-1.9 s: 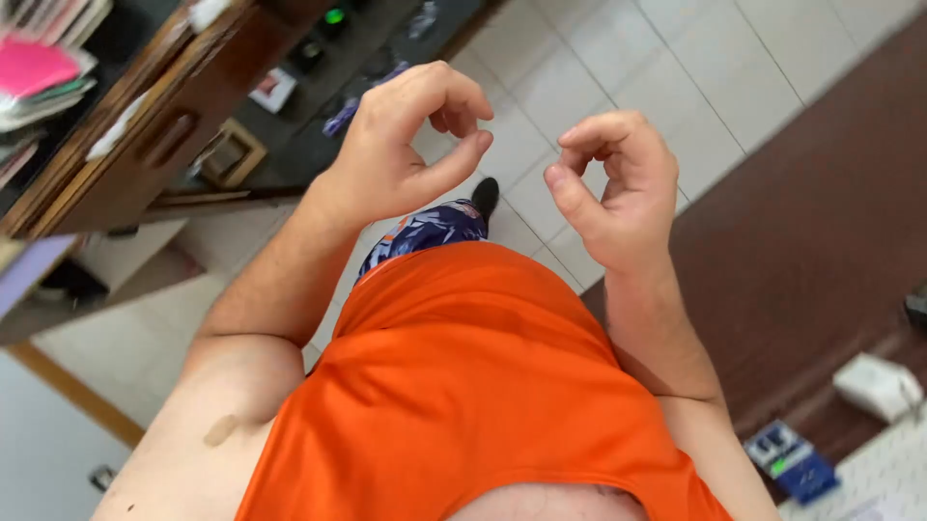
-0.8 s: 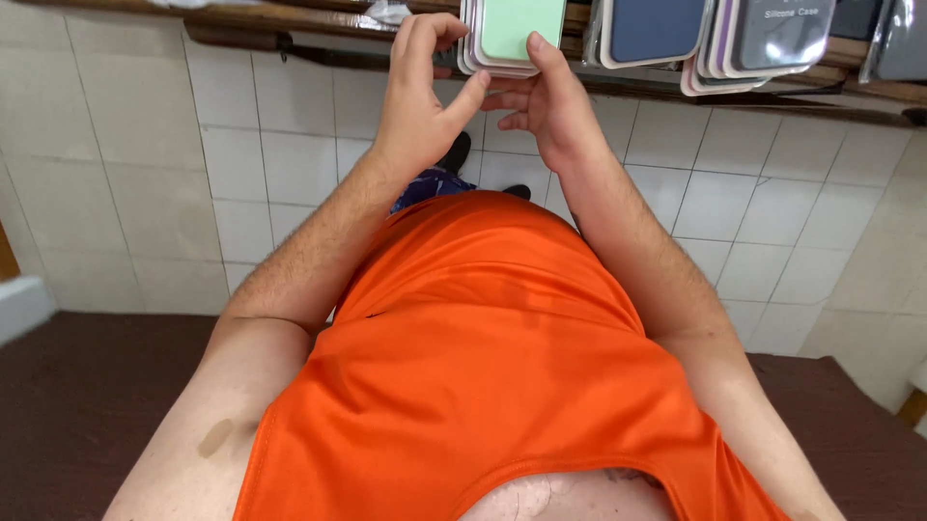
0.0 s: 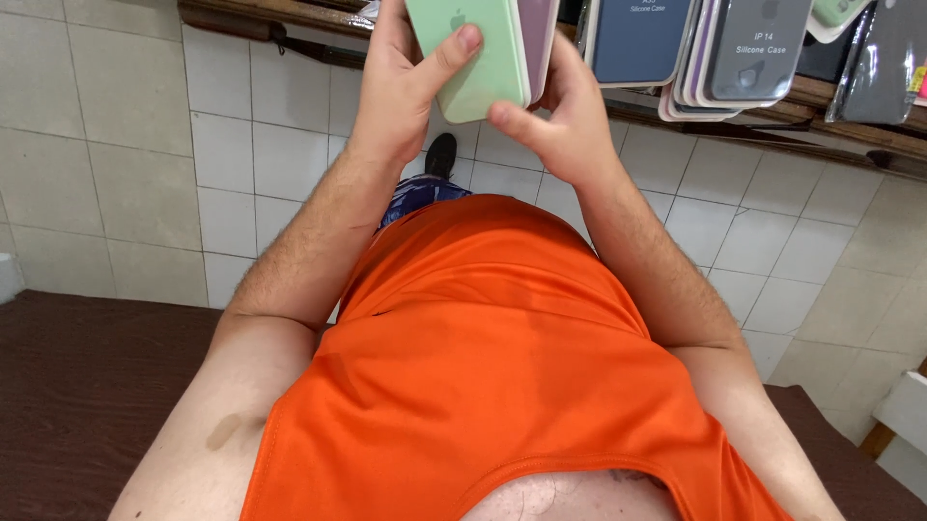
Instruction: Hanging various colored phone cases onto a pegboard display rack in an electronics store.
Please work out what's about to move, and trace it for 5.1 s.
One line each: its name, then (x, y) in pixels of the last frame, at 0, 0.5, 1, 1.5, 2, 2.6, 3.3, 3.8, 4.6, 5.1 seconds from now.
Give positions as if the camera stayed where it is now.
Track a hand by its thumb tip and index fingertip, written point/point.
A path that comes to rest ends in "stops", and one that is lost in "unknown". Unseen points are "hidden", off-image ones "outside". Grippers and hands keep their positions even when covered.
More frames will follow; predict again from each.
mint green phone case: (471, 43) (479, 24) outside (726, 231) (564, 445) outside outside outside outside outside
mauve phone case: (536, 41) (540, 12) outside (763, 294) (548, 499) outside outside outside outside outside
black phone case: hidden (586, 14) (686, 13) (771, 330) outside outside outside outside outside outside
left hand: (471, 34)/outside (486, 29)/outside (559, 17)/outside (706, 251)/(785, 191) (545, 450)/(606, 446) outside outside outside outside outside
right hand: (493, 108)/(508, 32) (538, 42)/(573, 14) (613, 53)/outside (737, 321)/(784, 306) outside outside outside outside outside outside

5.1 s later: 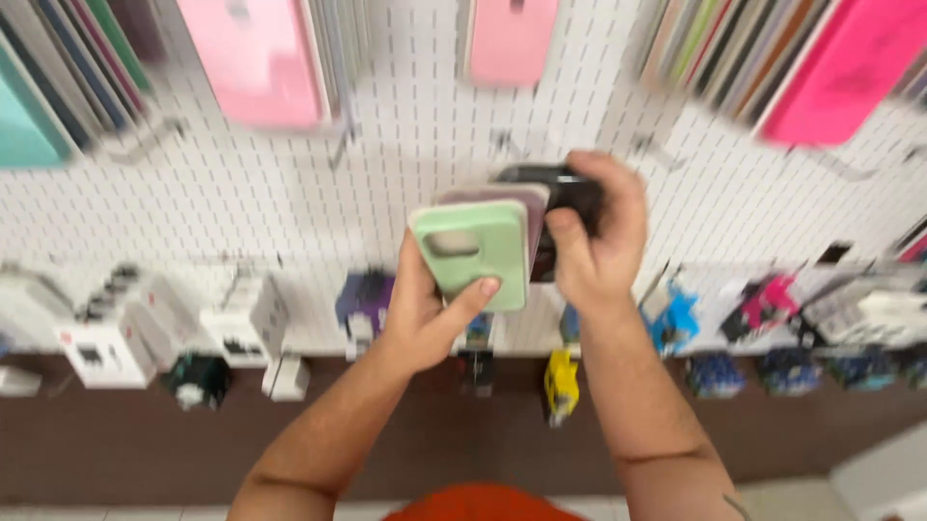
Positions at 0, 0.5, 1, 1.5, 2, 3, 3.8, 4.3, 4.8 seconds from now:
mint green phone case: (472, 256) (441, 139) (443, 225) (434, 292) (397, 392) (375, 462) (399, 444) (451, 403) (460, 395)
mauve phone case: (524, 214) (491, 79) (484, 189) (477, 264) (429, 357) (465, 425) (453, 421) (452, 452) (455, 442)
black phone case: (562, 214) outside (519, 7) (484, 26) stops
left hand: (492, 282)/(458, 214) (461, 160)/(427, 88) (453, 240)/(431, 180) (443, 308)/(426, 256) (414, 408)/(381, 371) (358, 457)/(363, 436) (402, 440)/(400, 413) (445, 475)/(442, 424) (454, 459)/(446, 416)
right hand: (558, 219)/(587, 158) outside outside (540, 68)/(554, 26) (421, 406)/(414, 351) (473, 408)/(465, 390) (464, 418)/(457, 393) (473, 392)/(466, 384) (485, 400)/(477, 402)

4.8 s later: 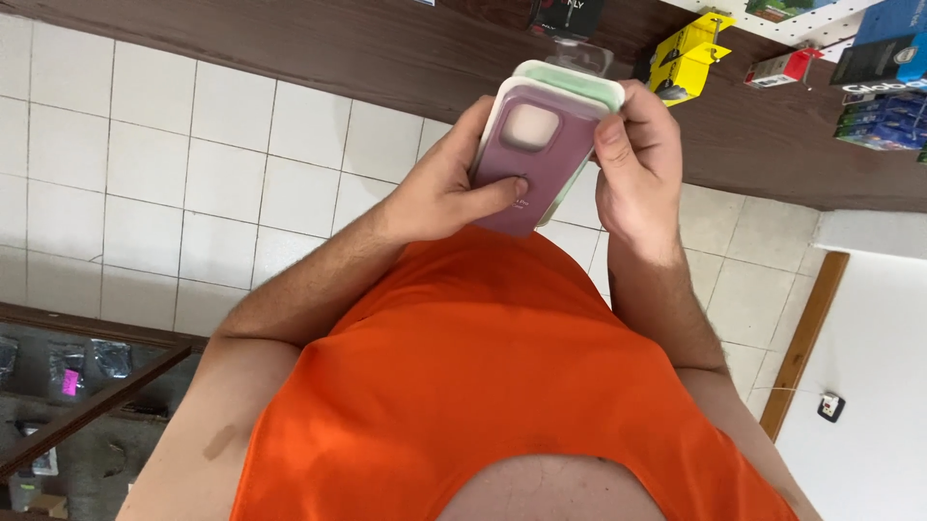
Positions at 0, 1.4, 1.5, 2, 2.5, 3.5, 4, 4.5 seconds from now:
mint green phone case: (568, 90) outside hidden hidden hidden hidden hidden hidden
mauve phone case: (533, 159) outside outside outside outside outside (576, 73) (559, 100)
left hand: (525, 184)/(531, 116) outside outside outside outside outside (553, 74)/(579, 13) (516, 39)/(555, 54)

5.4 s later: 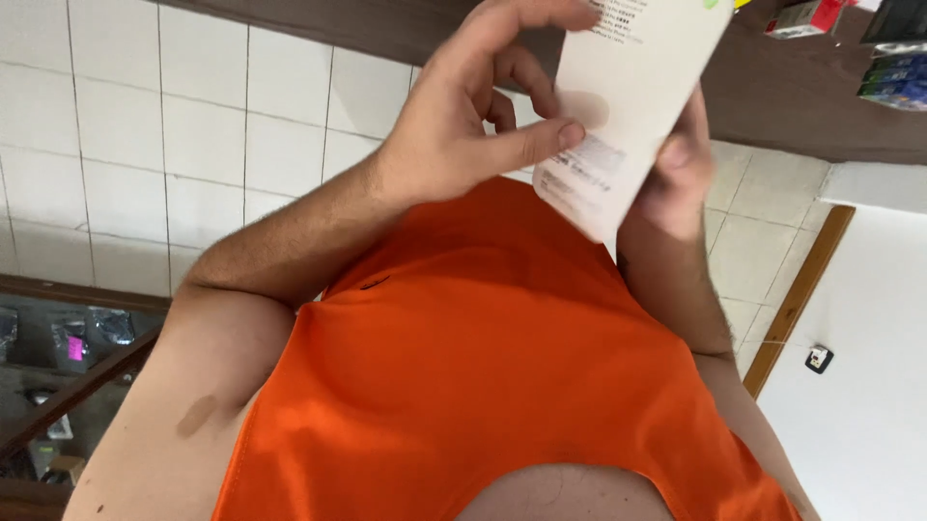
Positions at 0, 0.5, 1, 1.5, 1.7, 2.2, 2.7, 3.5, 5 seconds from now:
mauve phone case: (630, 98) (597, 82) (668, 49) (811, 13) outside hidden hidden hidden hidden
left hand: (578, 128)/(580, 24) (552, 76)/(584, 59) (606, 109)/outside (717, 90)/outside (839, 19)/outside unknown
right hand: (659, 142)/(624, 39) (615, 91)/outside (700, 82)/outside (828, 55)/outside unknown

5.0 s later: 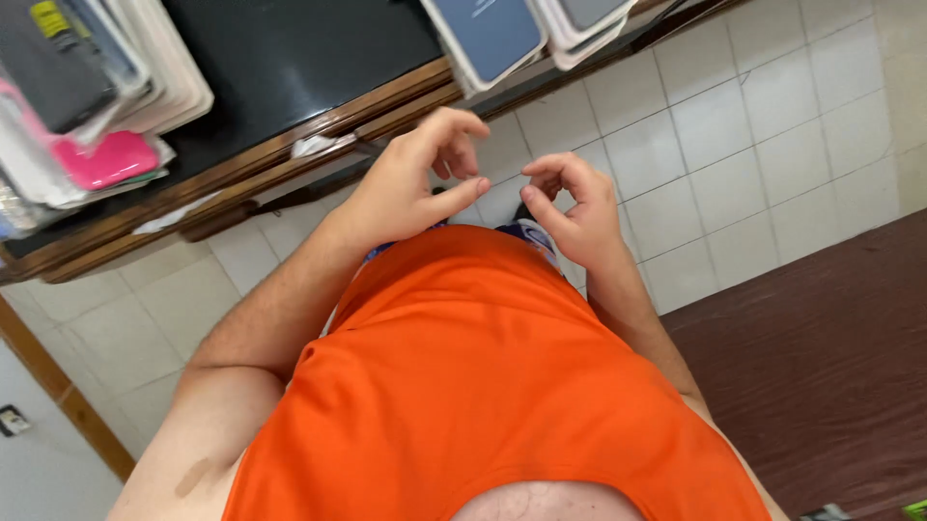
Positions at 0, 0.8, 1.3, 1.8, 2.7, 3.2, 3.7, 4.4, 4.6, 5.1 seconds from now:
stack of navy blue A35 cases: (487, 29) (487, 29) outside (425, 36) (291, 29) stops
stack of iPhone 14 cases with gray top: (587, 20) (587, 20) outside outside outside outside outside outside outside outside
left hand: (486, 183)/(487, 140) (436, 41)/(398, 20) (491, 28)/outside (431, 78)/(394, 37) outside outside (464, 4)/outside (461, 10)/outside stops
right hand: (528, 188)/(526, 175) (664, 29)/outside outside (589, 21)/(566, 9) (538, 5)/outside (556, 22)/outside (572, 17)/outside (572, 11)/outside (584, 1)/outside (580, 25)/outside

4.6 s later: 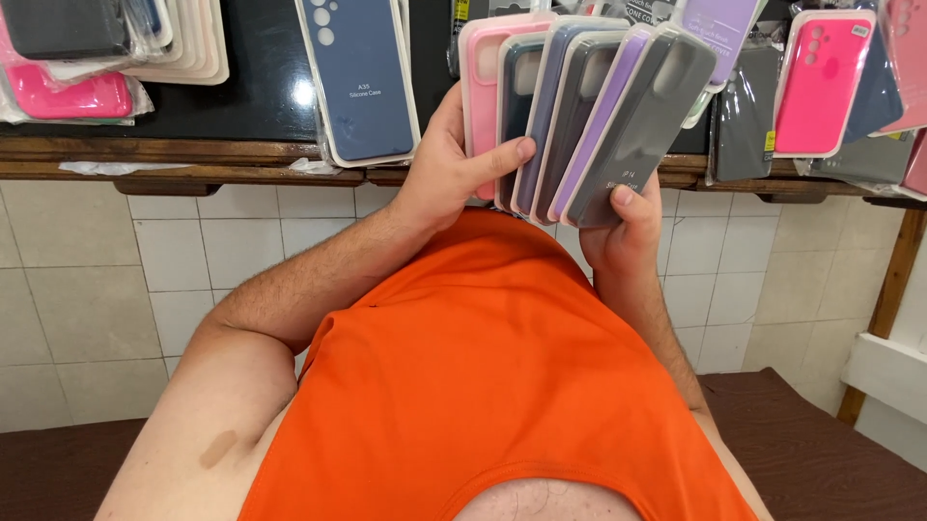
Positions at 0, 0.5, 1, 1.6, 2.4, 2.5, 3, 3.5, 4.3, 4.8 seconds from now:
stack of iPhone 14 cases with gray top: (591, 122) (593, 124) (594, 113) (589, 116) (562, 131) (559, 126) (533, 117) (564, 141) (538, 129) (539, 114)
left hand: (526, 143)/(508, 83) (525, 145)/(506, 82) (512, 128)/(494, 82) (494, 121)/(485, 77) (518, 148)/(499, 85) (517, 142)/(494, 84) (496, 120)/(476, 70) (532, 151)/(507, 96) (502, 132)/(528, 126) (524, 125)/(521, 103)
right hand: (620, 184)/(606, 133) (607, 192)/(605, 139) (618, 182)/(626, 127) (616, 179)/(615, 132) (551, 188)/(559, 138) (556, 186)/(569, 130) (617, 164)/(636, 118) (546, 197)/(553, 144) (577, 179)/(626, 97) (579, 163)/(623, 97)

